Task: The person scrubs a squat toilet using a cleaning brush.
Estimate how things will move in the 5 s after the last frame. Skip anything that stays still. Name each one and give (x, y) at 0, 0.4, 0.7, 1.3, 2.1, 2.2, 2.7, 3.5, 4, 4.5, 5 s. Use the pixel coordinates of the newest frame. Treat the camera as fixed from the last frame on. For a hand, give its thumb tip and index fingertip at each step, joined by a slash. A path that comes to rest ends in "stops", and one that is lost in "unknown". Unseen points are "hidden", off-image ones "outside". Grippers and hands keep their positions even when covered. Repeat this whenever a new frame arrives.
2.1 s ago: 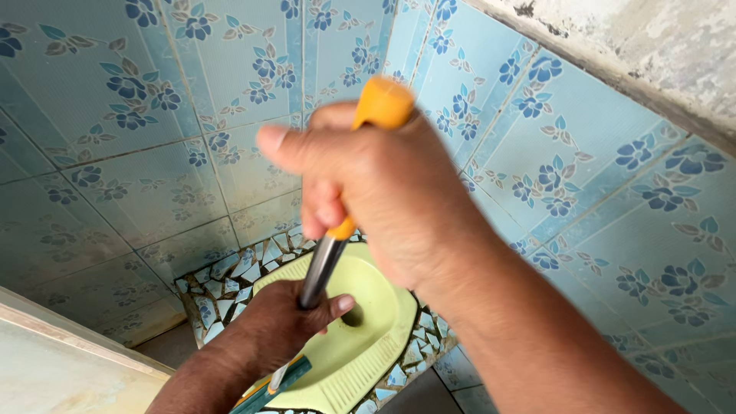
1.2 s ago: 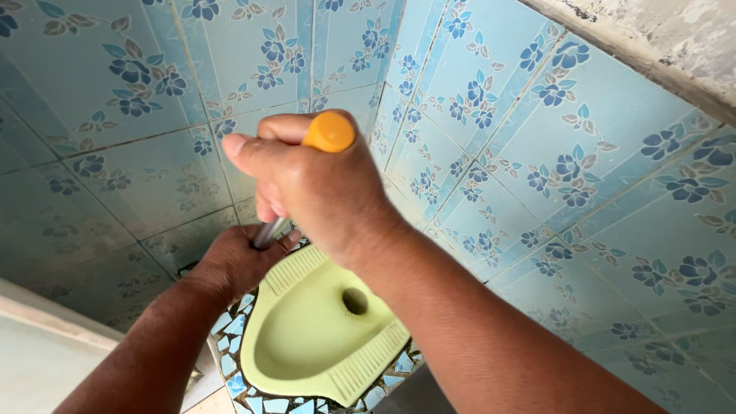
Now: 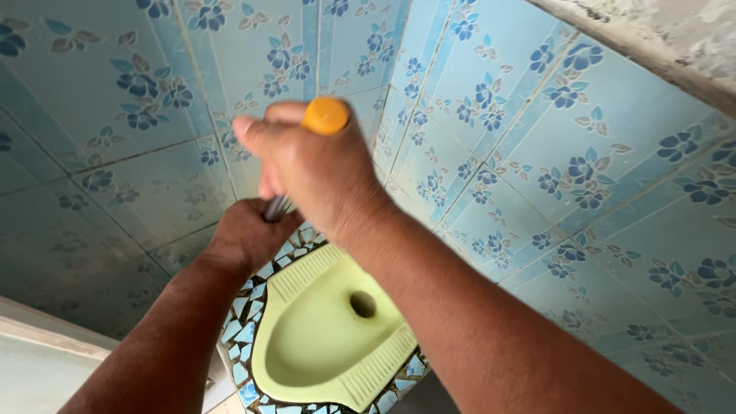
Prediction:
long-handled scrub brush with orange grip: (274, 210) (312, 264) (403, 255) (344, 204) (300, 264) (305, 241) (270, 206) (307, 303) (301, 202) (314, 204) (357, 282)
left hand: (307, 214)/(286, 223) (346, 262)/(327, 276) (416, 262)/(386, 279) (377, 200)/(377, 190) (328, 277)/(303, 293) (330, 257)/(303, 273) (299, 217)/(286, 219) (329, 316)/(295, 335) (327, 216)/(311, 218) (344, 213)/(316, 225) (389, 290)/(349, 320)
right hand: (241, 129)/(270, 174) (285, 176)/(325, 225) (401, 133)/(449, 172) (317, 158)/(344, 203) (265, 83)/(306, 144) (303, 5)/(336, 101) (254, 101)/(283, 157) (295, 149)/(352, 185) (273, 76)/(313, 153) (307, 130)/(333, 171) (339, 171)/(402, 211)

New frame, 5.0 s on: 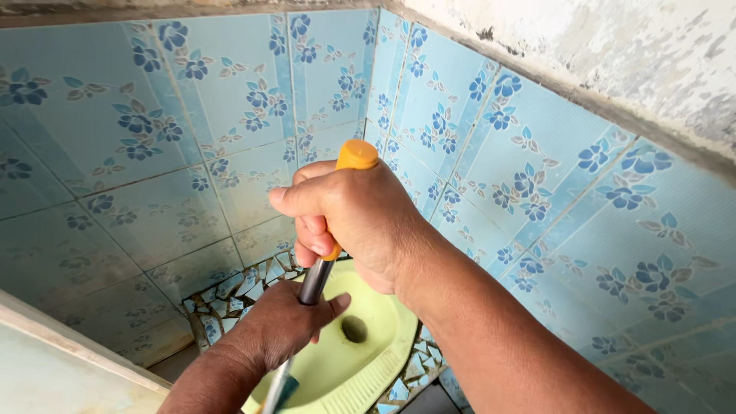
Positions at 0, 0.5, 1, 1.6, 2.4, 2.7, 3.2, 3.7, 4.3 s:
long-handled scrub brush with orange grip: (311, 292) (240, 241) (233, 260) (318, 339) (236, 265) (251, 260) (294, 321) (318, 259) (308, 228)
left hand: (350, 302)/(316, 334) (274, 249)/(257, 259) (272, 266)/(254, 278) (362, 346)/(326, 384) (270, 259)/(270, 259) (281, 267)/(270, 274) (334, 325)/(313, 344) (355, 269)/(323, 290) (342, 237)/(344, 244)
right hand: (278, 196)/(329, 225) (204, 168)/(245, 212) (202, 200)/(230, 238) (260, 236)/(322, 260) (201, 232)/(242, 256) (230, 214)/(254, 246) (260, 241)/(305, 260) (261, 105)/(316, 189) (281, 201)/(298, 231)

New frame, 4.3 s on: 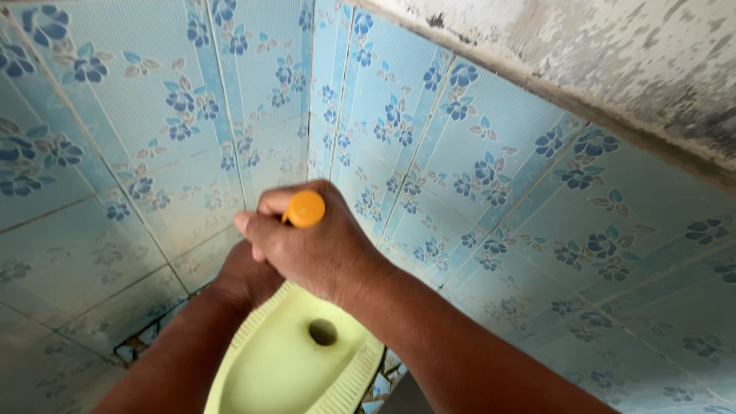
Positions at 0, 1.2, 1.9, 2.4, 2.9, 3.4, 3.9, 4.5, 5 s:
long-handled scrub brush with orange grip: (274, 244) (167, 292) (208, 326) (376, 387) outside outside outside (248, 378) (227, 329)
left hand: (310, 245)/(314, 252) (213, 273)/(204, 283) (251, 312)/(233, 327) (403, 361)/(377, 389) (352, 389)/outside (377, 400)/(346, 412) outside (295, 342)/(270, 334) (250, 317)/(252, 313)
right hand: (240, 223)/(264, 254) (78, 270)/(141, 292) (179, 289)/(213, 319) (350, 296)/(411, 339) (276, 407)/outside (269, 326)/(350, 405) outside (204, 383)/outside (178, 335)/(221, 354)

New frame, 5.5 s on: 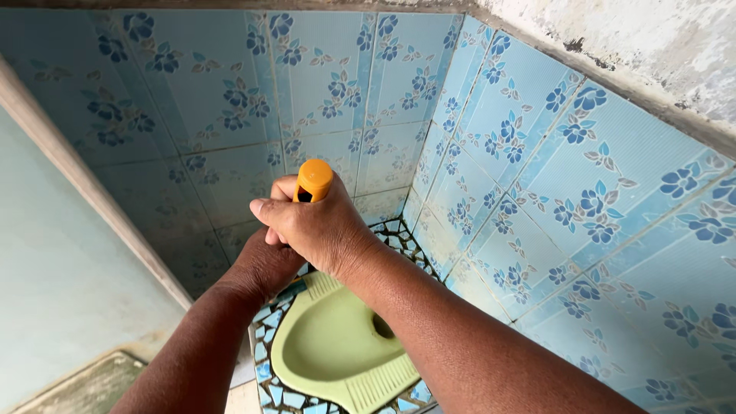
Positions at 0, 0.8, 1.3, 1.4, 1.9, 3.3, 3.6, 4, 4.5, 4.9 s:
long-handled scrub brush with orange grip: (287, 241) (300, 194) (312, 195) (312, 197) (324, 199) (354, 273) (360, 242) (311, 232) (367, 264) (353, 237)
left hand: (318, 241)/(314, 242) (336, 203)/(326, 210) (345, 204)/(332, 214) (343, 208)/(335, 212) (356, 208)/(343, 214) (384, 288)/(374, 302) (395, 261)/(375, 279) (336, 245)/(332, 240) (393, 295)/(376, 307) (369, 243)/(364, 238)
right hand: (256, 207)/(283, 229) (277, 139)/(300, 159) (289, 141)/(313, 164) (291, 144)/(315, 167) (308, 146)/(329, 170) (368, 200)/(385, 235) (386, 133)/(393, 187) (315, 187)/(333, 217) (385, 160)/(405, 205) (345, 206)/(362, 229)

